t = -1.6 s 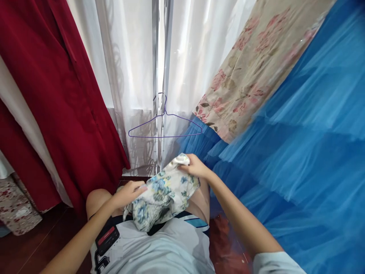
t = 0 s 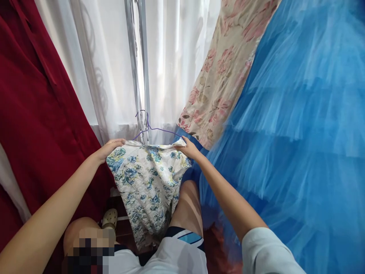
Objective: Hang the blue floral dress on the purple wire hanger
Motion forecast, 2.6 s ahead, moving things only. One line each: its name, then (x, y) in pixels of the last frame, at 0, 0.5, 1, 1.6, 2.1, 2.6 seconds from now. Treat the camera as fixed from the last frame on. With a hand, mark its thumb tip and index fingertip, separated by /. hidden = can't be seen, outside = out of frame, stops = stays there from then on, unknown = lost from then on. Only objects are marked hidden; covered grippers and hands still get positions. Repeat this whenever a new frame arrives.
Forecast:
blue floral dress: (149, 183) (147, 184) (142, 183) (137, 183) (134, 182) (145, 179)
right hand: (176, 148)/(180, 139) (184, 144)/(178, 146) unknown

